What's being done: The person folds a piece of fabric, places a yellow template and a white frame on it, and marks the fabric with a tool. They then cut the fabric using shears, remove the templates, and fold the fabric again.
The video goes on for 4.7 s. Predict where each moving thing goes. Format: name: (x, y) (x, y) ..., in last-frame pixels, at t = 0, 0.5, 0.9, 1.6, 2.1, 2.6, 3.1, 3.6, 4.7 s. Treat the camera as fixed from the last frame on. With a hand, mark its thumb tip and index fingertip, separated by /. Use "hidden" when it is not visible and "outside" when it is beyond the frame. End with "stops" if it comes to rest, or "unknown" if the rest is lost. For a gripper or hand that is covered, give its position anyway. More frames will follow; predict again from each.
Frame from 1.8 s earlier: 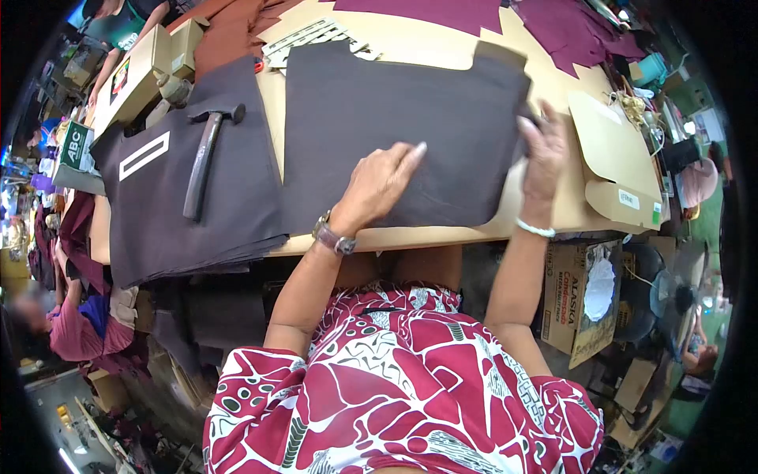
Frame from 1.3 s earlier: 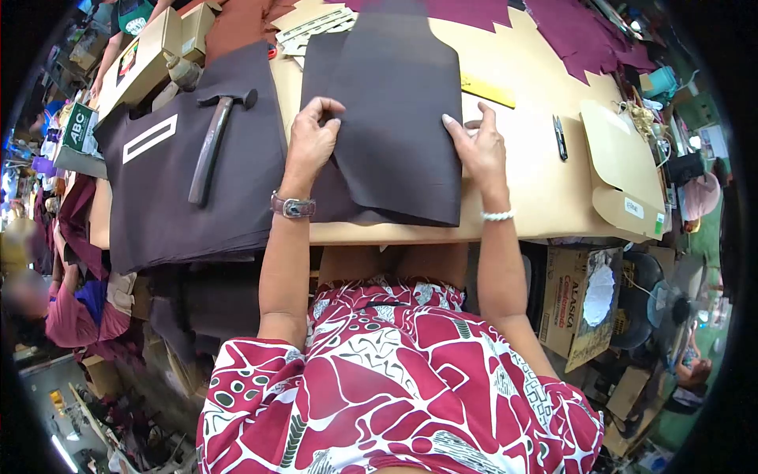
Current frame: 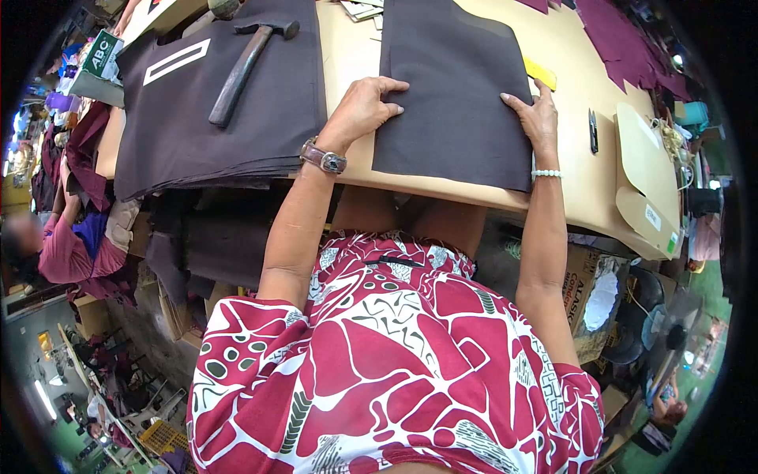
dark brown fabric panel: (454, 101) (453, 103) (456, 97) (448, 99) (435, 105) (429, 136) (439, 149) (438, 149) (442, 169)
small black thread snips: (593, 132) (593, 132) (593, 132) (593, 132) (593, 132) (593, 132) (593, 132) (560, 104) (522, 118)
left hand: (399, 110)/(404, 86) (399, 109)/(405, 85) (400, 103)/(407, 73) (520, 186)/(512, 130) (511, 215)/(501, 147) (507, 234)/(495, 178) (494, 90)/(490, 77) (494, 92)/(491, 81) (504, 106)/(505, 81)
right hand: (501, 95)/(534, 82) (500, 95)/(535, 82) (501, 95)/(535, 80) (542, 148)/(553, 118) (516, 122)/(515, 90) (505, 118)/(523, 83) (558, 100)/(572, 86) (561, 111)/(562, 102) (524, 120)/(524, 106)

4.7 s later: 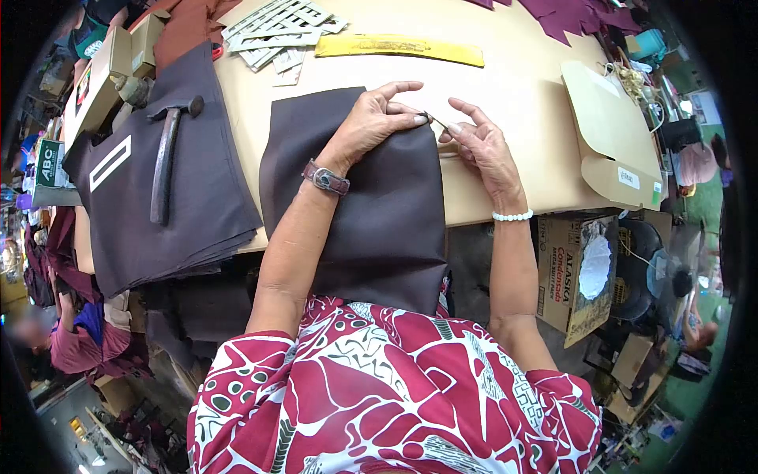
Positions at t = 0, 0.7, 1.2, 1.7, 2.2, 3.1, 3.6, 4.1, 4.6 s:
dark brown fabric panel: (373, 207) (370, 206) (367, 206) (371, 182) (348, 167) (357, 166) (382, 155) (395, 172) (409, 168)
small black thread snips: (445, 127) (446, 128) (470, 120) (541, 120) stops
left hand: (421, 119)/(420, 87) (421, 119)/(420, 86) (420, 117)/(420, 85) (445, 56)/(442, 34) (310, 159)/(304, 160) (295, 169)/(268, 134) (340, 151)/(301, 113) (368, 190)/(336, 146) (395, 215)/(377, 170)
right hand: (449, 127)/(450, 107) (448, 129)/(451, 105) (474, 120)/(478, 98) (393, 147)/(405, 116) (389, 157)/(400, 127) (444, 142)/(433, 125) (519, 123)/(513, 110) (537, 135)/(557, 105) (493, 198)/(514, 173)

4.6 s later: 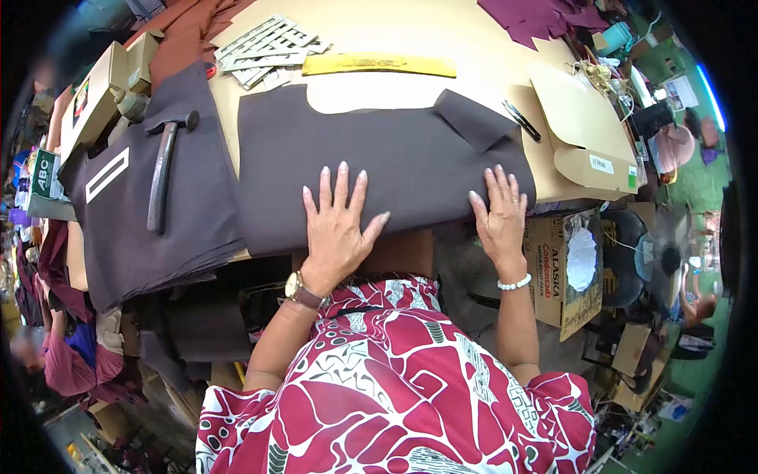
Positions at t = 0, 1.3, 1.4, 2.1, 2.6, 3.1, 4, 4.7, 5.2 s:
dark brown fabric panel: (391, 172) (376, 178) (380, 187) stops
yellow strip template: (379, 64) (367, 23) (370, 21) (403, 142) (403, 142) (403, 142) (386, 141) (378, 138) (377, 139)
small black thread snips: (522, 121) (522, 121) (522, 121) (522, 121) (517, 105) (450, 110) (488, 95) stops
left hand: (381, 217)/(362, 175) (349, 192)/(303, 155) (346, 197)/(304, 160) (309, 192)/(286, 162) (324, 194)/(294, 165) (324, 196)/(295, 166) (324, 177)/(300, 150) (315, 193)/(303, 166) (315, 190)/(302, 163)
right hand: (472, 196)/(490, 172) (446, 11)/(427, 2) (458, 9)/(441, 1) (450, 108)/(459, 89) (521, 113)/(524, 103) (460, 112)/(453, 104) (483, 143)/(484, 129) (468, 150)/(466, 137) (466, 151)/(463, 137)

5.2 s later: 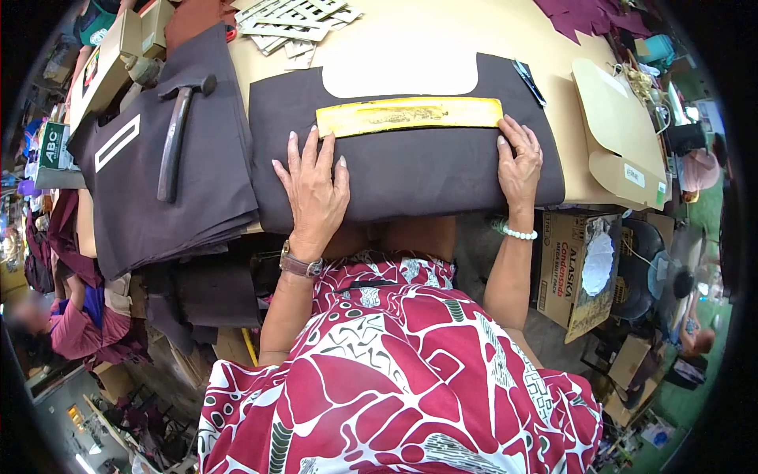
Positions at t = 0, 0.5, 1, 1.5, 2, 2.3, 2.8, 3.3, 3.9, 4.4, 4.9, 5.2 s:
white rectangular slotted frame: hidden hidden hidden hidden hidden hidden hidden (281, 29) (343, 112) (395, 137) (527, 134) (518, 137)
white rectangular slotted frame: hidden hidden hidden hidden hidden hidden hidden hidden (338, 119) (388, 133) (296, 30) (301, 27)
right hand: (502, 138)/(501, 123) (501, 138)/(501, 122) (501, 139)/(502, 122) (496, 139)/(500, 122) (499, 139)/(501, 122) (499, 140)/(501, 122) (453, 69)/(461, 71) (319, 43)/(322, 22) (417, 159)/(427, 118) (467, 157)/(476, 136) (555, 184)/(558, 175) (554, 201)/(553, 180)

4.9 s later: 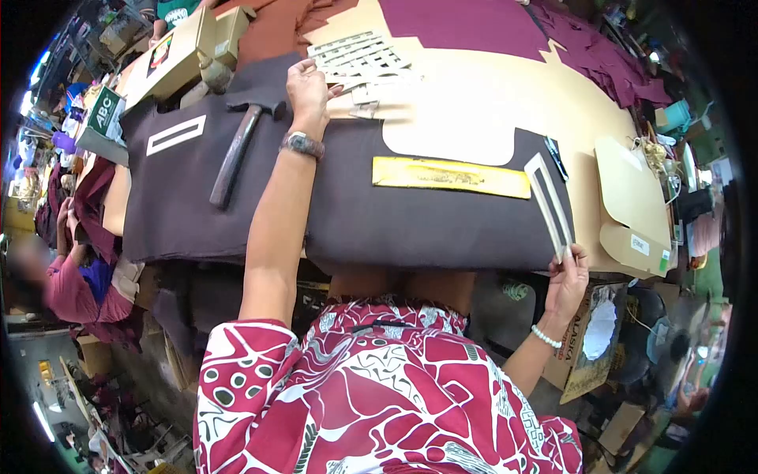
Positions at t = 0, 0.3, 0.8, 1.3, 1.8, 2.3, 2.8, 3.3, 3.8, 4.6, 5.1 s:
yellow strip template: (451, 175) (451, 175) (451, 175) (451, 175) (451, 175) (451, 175) (451, 175) (451, 175) (451, 175) (464, 172) (476, 110)
white rectangular slotted frame: (548, 206) (541, 209) (488, 213) (458, 206) (457, 207) (455, 207) (455, 206) (467, 204) (453, 205) stops
left hand: (319, 72)/(313, 62) (329, 53)/(333, 56) (369, 109)/(367, 86) (405, 195)/(406, 152) (407, 199)/(407, 153) (407, 200)/(407, 155) (407, 198)/(408, 158) (397, 217)/(414, 204) (391, 213)/(416, 201) (383, 223)/(404, 201) (386, 225)/(375, 189)
right hand: (567, 251)/(570, 244) (565, 266)/(566, 248) (534, 225)/(536, 213) (503, 206)/(512, 191) (506, 206)/(518, 193) (505, 208)/(521, 197) (503, 207)/(513, 201) (418, 212)/(422, 189) (506, 213)/(515, 188) (519, 209)/(531, 189) (500, 123)/(506, 106)

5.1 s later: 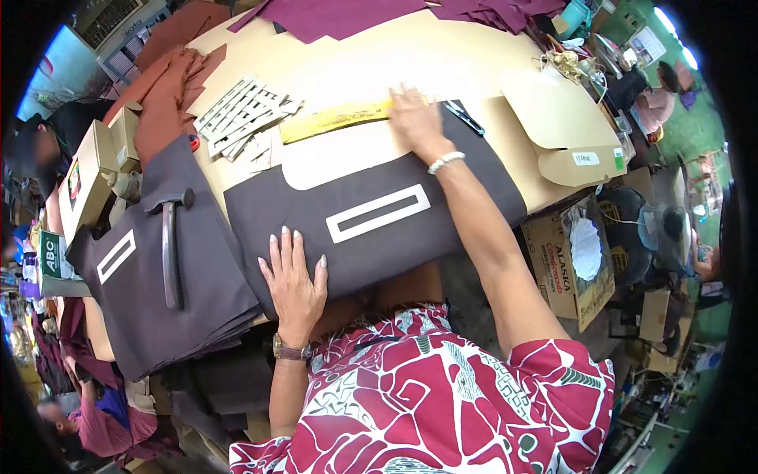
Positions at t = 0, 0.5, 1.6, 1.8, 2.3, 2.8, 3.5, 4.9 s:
dark brown fabric panel: (379, 225) (379, 225) (223, 240) (193, 246) (190, 259) stops
white rectangular slotted frame: (378, 213) (378, 213) (156, 216) (109, 241) (121, 242) (121, 252) stops
claw hammer: (169, 245) (169, 245) hidden hidden hidden hidden (188, 194) (182, 252)
dark brown fabric panel: hidden hidden hidden hidden (157, 418) (157, 418) (157, 418) (222, 393)
left hand: (320, 262)/(296, 235) (316, 261)/(291, 235) (88, 260)/(71, 237) (70, 273)/(55, 254) (131, 223)/(110, 217) (147, 213)/(131, 207) (148, 213)/(131, 206) (256, 368)/(256, 369)
right hand: (391, 111)/(392, 91) (491, 118)/(493, 112) (376, 99)/(367, 56) (247, 157)/(221, 121) (218, 166)/(206, 134) (202, 179)/(191, 145) (208, 147)/(216, 109) (324, 259)/(313, 228)

